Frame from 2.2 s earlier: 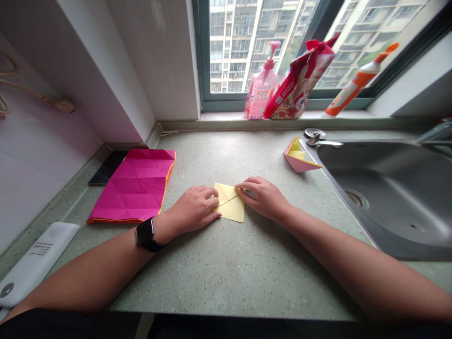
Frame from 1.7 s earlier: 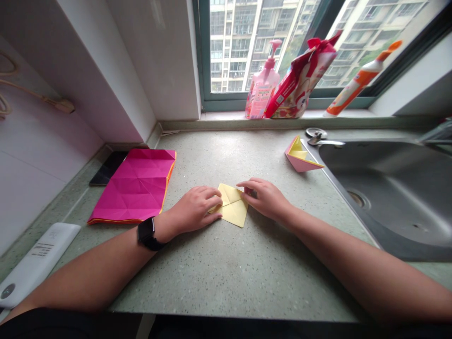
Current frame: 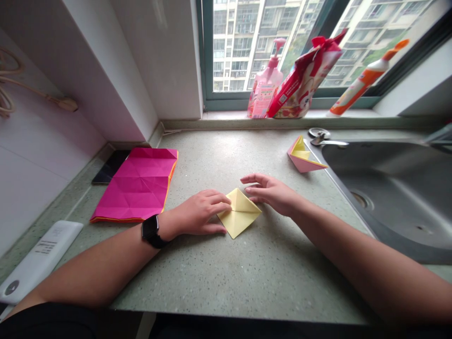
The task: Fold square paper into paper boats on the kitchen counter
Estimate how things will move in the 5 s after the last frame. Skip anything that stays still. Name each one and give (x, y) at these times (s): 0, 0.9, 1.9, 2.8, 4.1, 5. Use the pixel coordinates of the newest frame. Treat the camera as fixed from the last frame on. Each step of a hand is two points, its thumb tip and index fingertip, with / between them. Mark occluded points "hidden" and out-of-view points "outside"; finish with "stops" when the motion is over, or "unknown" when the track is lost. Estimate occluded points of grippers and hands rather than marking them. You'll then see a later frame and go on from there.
yellow folded paper: (238, 212) (225, 191) (228, 205) (232, 201) (225, 202) (230, 201)
left hand: (228, 234)/(233, 215) (221, 192)/(222, 188) (223, 201)/(220, 204) (230, 216)/(233, 203) (214, 194)/(216, 181) (231, 220)/(229, 196)
right hand: (244, 193)/(240, 184) (245, 182)/(238, 189) (234, 199)/(232, 204) (237, 194)/(233, 199) (233, 210)/(225, 205) (229, 216)/(223, 193)

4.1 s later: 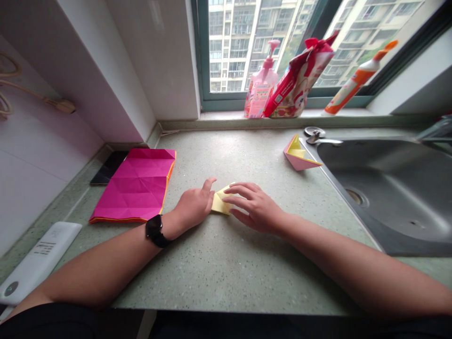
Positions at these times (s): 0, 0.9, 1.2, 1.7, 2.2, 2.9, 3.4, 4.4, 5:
yellow folded paper: (222, 201) (228, 199) (229, 198) (224, 195) (224, 195) (227, 195) (225, 195) (229, 195) (231, 188)
left hand: (212, 193)/(214, 180) (229, 219)/(227, 194) (229, 224)/(227, 197) (218, 229)/(226, 203) (210, 228)/(217, 201) (212, 209)/(211, 201) (215, 200)/(210, 199) (215, 197)/(218, 190) (215, 191)/(218, 198)
right hand: (231, 208)/(223, 203) (227, 214)/(220, 192) (226, 215)/(219, 190) (228, 216)/(221, 192) (234, 206)/(230, 184) (237, 195)/(234, 177) (242, 195)/(230, 187) (243, 185)/(239, 189) (240, 192)/(239, 189)

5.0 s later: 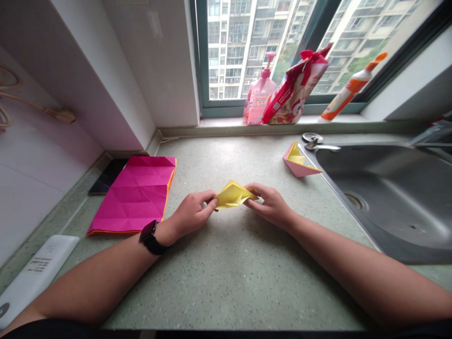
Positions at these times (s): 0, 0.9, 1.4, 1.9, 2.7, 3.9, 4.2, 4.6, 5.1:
yellow folded paper: (233, 196) (235, 201) (238, 210) (236, 204) (236, 202) (227, 206) (227, 210) (233, 209) (227, 204)
left hand: (217, 199)/(220, 206) (225, 202)/(214, 195) (235, 227)/(228, 212) (231, 219)/(233, 207) (234, 217)/(234, 208) (230, 204)/(228, 191) (221, 217)/(229, 196) (229, 214)/(233, 198) (224, 200)/(223, 182)
right hand: (242, 200)/(240, 197) (235, 214)/(230, 212) (234, 223)/(231, 219) (233, 219)/(236, 210) (232, 216)/(237, 203) (235, 209)/(230, 199) (240, 209)/(231, 205) (242, 203)/(235, 202) (236, 208)/(232, 192)

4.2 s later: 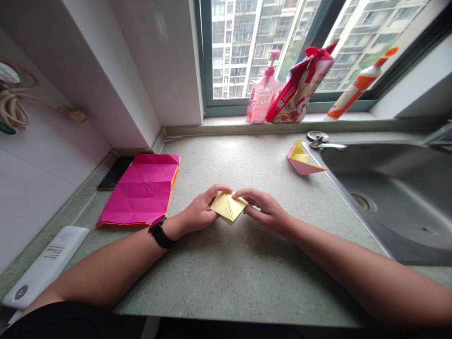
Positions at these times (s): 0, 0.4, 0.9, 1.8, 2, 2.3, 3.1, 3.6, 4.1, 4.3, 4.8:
yellow folded paper: (229, 206) (235, 205) (229, 201) (235, 199) stops
left hand: (223, 214)/(232, 194) (231, 210)/(235, 195) (226, 197)/(225, 180) (237, 227)/(244, 204) (238, 227)/(245, 206) (240, 231)/(246, 209) (239, 226)/(245, 209) unknown
right hand: (242, 206)/(233, 202) (244, 200)/(237, 199) (238, 205)/(234, 190) (241, 196)/(237, 195) (241, 197)/(236, 200) (242, 198)/(235, 200) (243, 201)/(237, 203) (245, 205)/(238, 204) stops

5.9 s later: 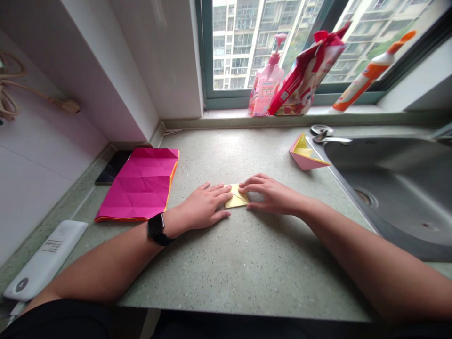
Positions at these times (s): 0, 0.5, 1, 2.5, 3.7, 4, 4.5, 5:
yellow folded paper: (236, 196) (230, 194) (230, 194) (232, 198) (234, 186) (242, 176) (248, 171) (241, 191)
left hand: (229, 214)/(233, 199) (226, 204)/(225, 197) (226, 202)/(226, 199) (229, 200)/(229, 199) (214, 182)/(212, 184) (212, 180)/(211, 182) (214, 182)/(216, 181) (243, 220)/(233, 195)
right hand: (245, 207)/(237, 196) (240, 207)/(236, 195) (241, 200)/(236, 197) (240, 199)/(236, 202) (254, 180)/(252, 182) (263, 169)/(261, 171) (272, 165)/(269, 166) (260, 182)/(260, 184)

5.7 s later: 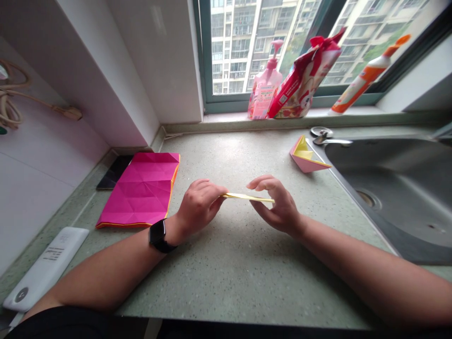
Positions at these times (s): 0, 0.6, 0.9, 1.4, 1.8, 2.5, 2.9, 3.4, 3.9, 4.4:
yellow folded paper: (244, 197) (240, 200) (241, 198) (230, 199) (226, 200) (224, 199) (225, 200) (226, 200) (228, 200) (232, 200)
left hand: (226, 197)/(229, 194) (222, 201)/(233, 194) (234, 215)/(236, 199) (237, 226)/(236, 199) (230, 232)/(231, 202) (229, 232)/(230, 204) (227, 233)/(229, 205) (223, 234)/(221, 206) (217, 236)/(211, 208) (209, 225)/(205, 201)
right hand: (254, 198)/(254, 194) (256, 177)/(248, 173) (246, 194)/(236, 187) (233, 226)/(228, 194) (231, 225)/(227, 197) (230, 224)/(224, 196) (233, 227)/(227, 196) (236, 230)/(231, 196) (246, 229)/(240, 199) (259, 222)/(254, 206)

